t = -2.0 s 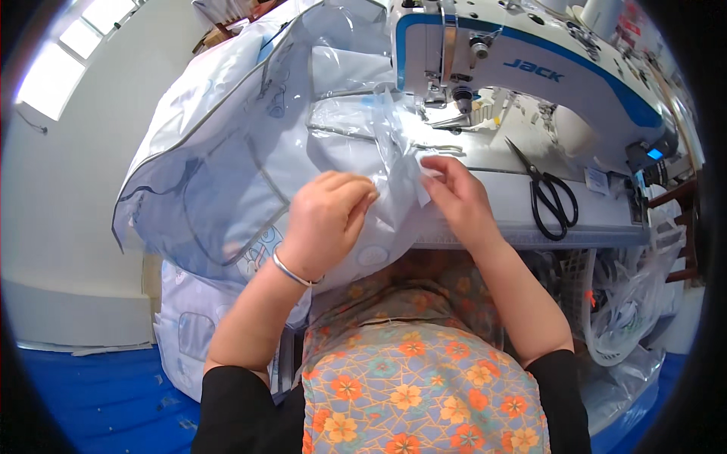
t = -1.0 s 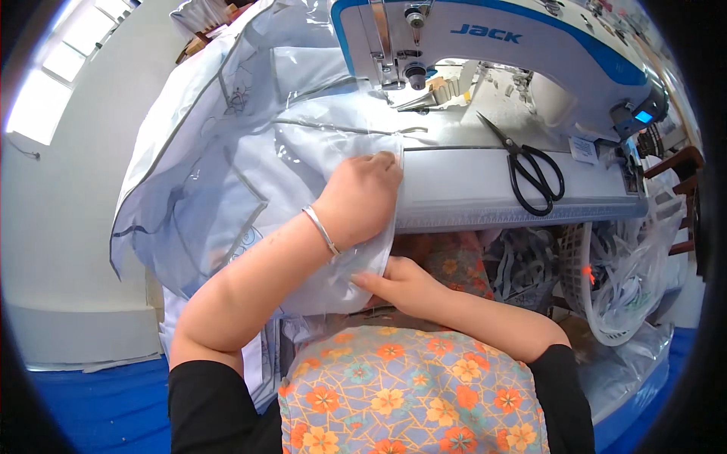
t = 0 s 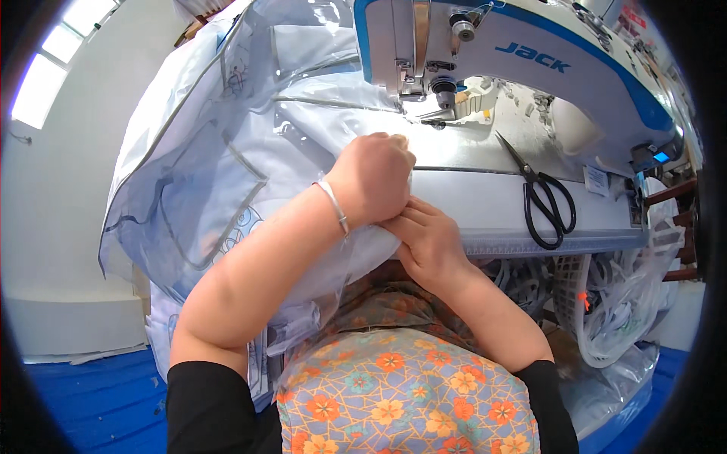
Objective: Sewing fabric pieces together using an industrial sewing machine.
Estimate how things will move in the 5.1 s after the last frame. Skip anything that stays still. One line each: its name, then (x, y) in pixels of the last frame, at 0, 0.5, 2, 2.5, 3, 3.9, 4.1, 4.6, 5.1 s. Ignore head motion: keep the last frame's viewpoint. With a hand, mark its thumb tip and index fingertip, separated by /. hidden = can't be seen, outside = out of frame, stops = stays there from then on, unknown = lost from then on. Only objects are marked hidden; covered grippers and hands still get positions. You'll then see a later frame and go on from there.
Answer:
pale blue cartoon-print fabric cover with clear plastic panel: (259, 153) (258, 159) (253, 171) (248, 193) (245, 189) (232, 165) (215, 143) (208, 116) (213, 99)
left hand: (394, 174)/(397, 167) (404, 188)/(406, 182) (346, 267)/(353, 244) (379, 251)/(352, 249) (405, 197)/(396, 185) (371, 151)/(380, 140) (362, 28)/(358, 33) (343, 50)/(351, 42) (300, 13)/(298, 16)
right hand: (396, 236)/(378, 218) (412, 125)/(415, 121) (342, 281)/(334, 266) (364, 300)/(360, 291) (370, 284)/(348, 269) (393, 262)/(371, 252) (389, 267)/(366, 253) (382, 292)/(364, 266) (376, 272)/(364, 269)

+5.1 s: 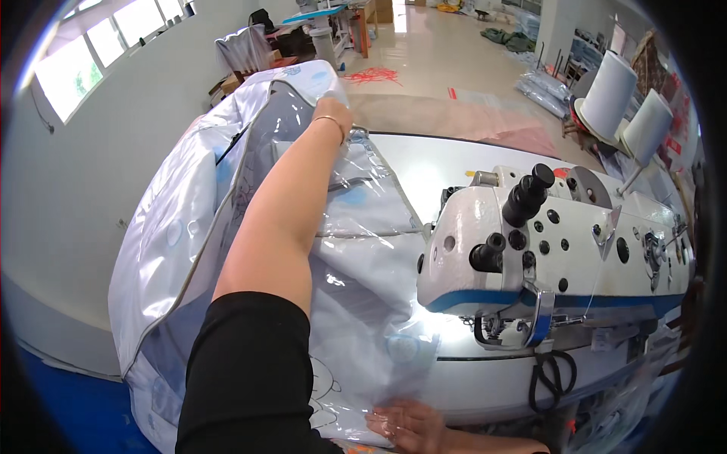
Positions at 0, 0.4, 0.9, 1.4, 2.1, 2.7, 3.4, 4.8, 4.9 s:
pale blue cartoon-print fabric cover with clear plastic panel: (239, 221) (261, 262) (212, 311) (198, 320) (218, 316) (236, 301) (223, 313) (287, 352) (288, 354)
left hand: (341, 120)/(337, 121) (257, 79)/(259, 74) (198, 298)/(195, 285) (207, 298)/(207, 287) (210, 289)/(204, 278) (214, 276)/(209, 268) (216, 275)/(213, 265) (389, 383)/(423, 345) (385, 388)/(424, 352)
right hand: (385, 424)/(374, 419) (385, 431)/(373, 415) (460, 408)/(446, 398) (289, 355)/(245, 331) (331, 364)/(307, 343) (454, 402)/(448, 383) (445, 425)/(440, 404) outside outside

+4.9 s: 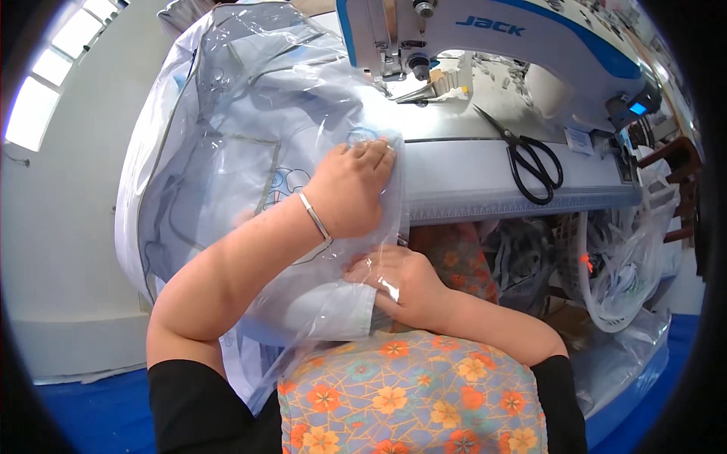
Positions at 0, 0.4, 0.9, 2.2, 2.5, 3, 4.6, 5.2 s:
pale blue cartoon-print fabric cover with clear plastic panel: (261, 165) (263, 163) (266, 149) (259, 187) (256, 178) (259, 149) (267, 132) (262, 136)
left hand: (364, 197)/(390, 149) (369, 182)/(393, 140) (373, 155)/(396, 129) (267, 129)/(273, 124) (384, 178)/(393, 147) (390, 169)/(392, 143) (362, 146)/(369, 156) (373, 122)/(376, 125)
right hand: (367, 290)/(349, 278) (370, 263)/(354, 255) (386, 211)/(370, 202) (372, 264)/(368, 280) (399, 267)/(371, 252) (406, 230)/(383, 220) (315, 192)/(302, 181) (348, 170)/(338, 146)

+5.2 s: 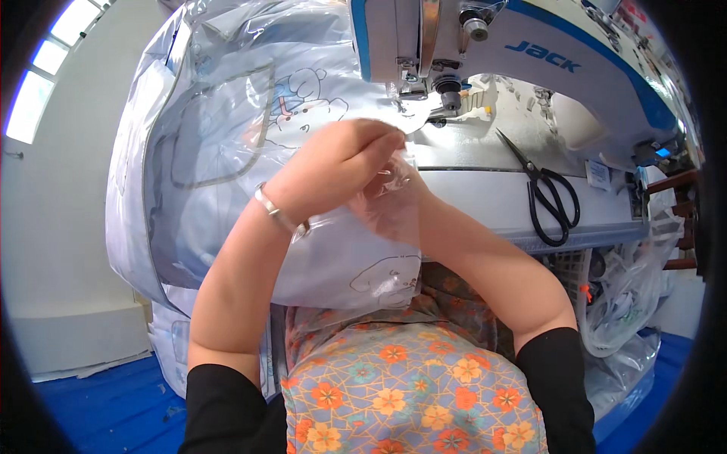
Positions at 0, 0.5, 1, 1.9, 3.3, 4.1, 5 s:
pale blue cartoon-print fabric cover with clear plastic panel: (256, 153) (255, 157) (259, 156) (253, 152) (260, 153) (260, 118) (252, 120)
left hand: (385, 146)/(387, 147) (395, 150)/(393, 147) (397, 149)/(399, 131) (401, 178)/(407, 153) (393, 238)/(411, 204) (385, 172)/(403, 150) (377, 142)/(392, 128)
right hand: (352, 192)/(341, 164) (354, 204)/(338, 184) (388, 193)/(385, 170) (424, 259)/(400, 239) (412, 253)/(405, 235) (409, 202)/(400, 177) (424, 151)/(412, 139)

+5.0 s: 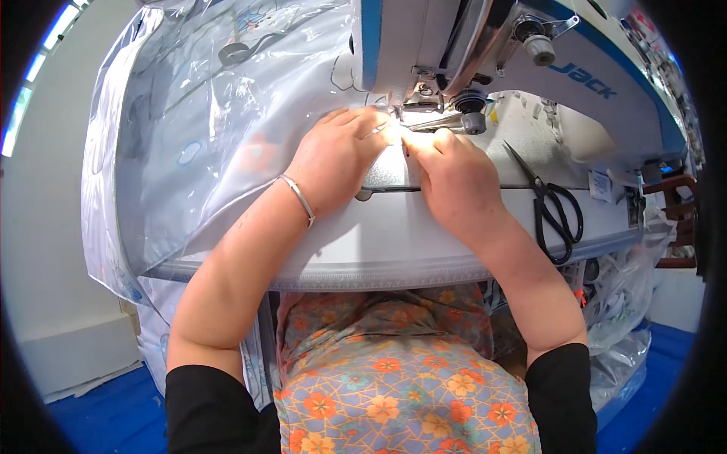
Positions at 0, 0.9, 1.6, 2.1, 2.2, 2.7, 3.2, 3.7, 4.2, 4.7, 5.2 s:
pale blue cartoon-print fabric cover with clear plastic panel: (227, 131) (234, 193) (227, 186) (235, 183) (231, 183) (224, 178) (199, 190) (220, 228) (222, 207) (225, 198) (213, 186)
left hand: (370, 152)/(387, 136) (399, 341)/(375, 323) (361, 103)/(357, 107) (383, 168)/(390, 154) (389, 179)/(396, 163) (374, 154)/(379, 152) (374, 158)/(380, 157) (394, 212)/(395, 166) (388, 209)/(398, 157) (385, 216)/(395, 165) (384, 218)/(383, 171)
right hand: (423, 162)/(409, 148) (387, 273)/(381, 247) (434, 262)/(421, 258) (426, 263)/(415, 253) (424, 255)/(413, 244) (415, 189)/(403, 172) (304, 305)/(282, 291) (394, 360)/(369, 366) (390, 317)/(376, 313) (408, 283)/(392, 273) (413, 263)/(404, 258)

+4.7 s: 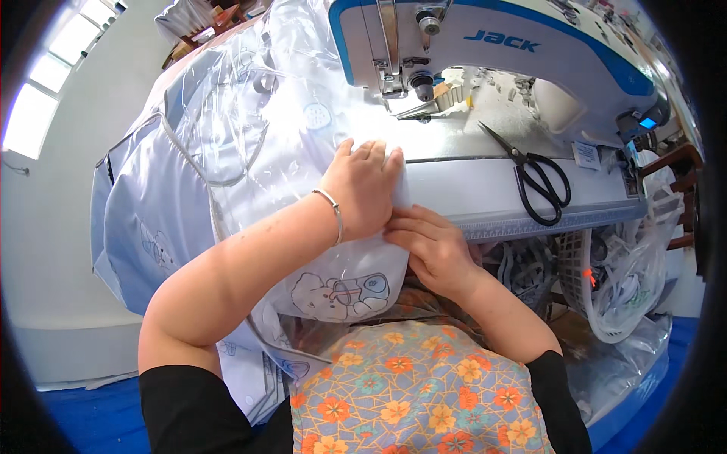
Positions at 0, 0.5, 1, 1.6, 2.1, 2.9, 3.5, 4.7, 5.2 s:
pale blue cartoon-print fabric cover with clear plastic panel: (250, 176) (241, 166) (236, 162) (226, 157) (225, 157) (224, 176) (172, 211) (247, 195) (233, 218)
left hand: (383, 193)/(389, 151) (381, 192)/(378, 154) (291, 247)/(290, 207) (274, 197)/(301, 174) (292, 202)/(309, 173) (335, 244)/(330, 212) unknown
right hand: (405, 252)/(389, 238) (409, 232)/(399, 226) (409, 181)/(397, 174) (399, 170)/(385, 156) (388, 167)/(381, 137) (403, 152)/(392, 143) (214, 257)/(215, 253) (388, 296)/(384, 290) (401, 244)/(390, 236)

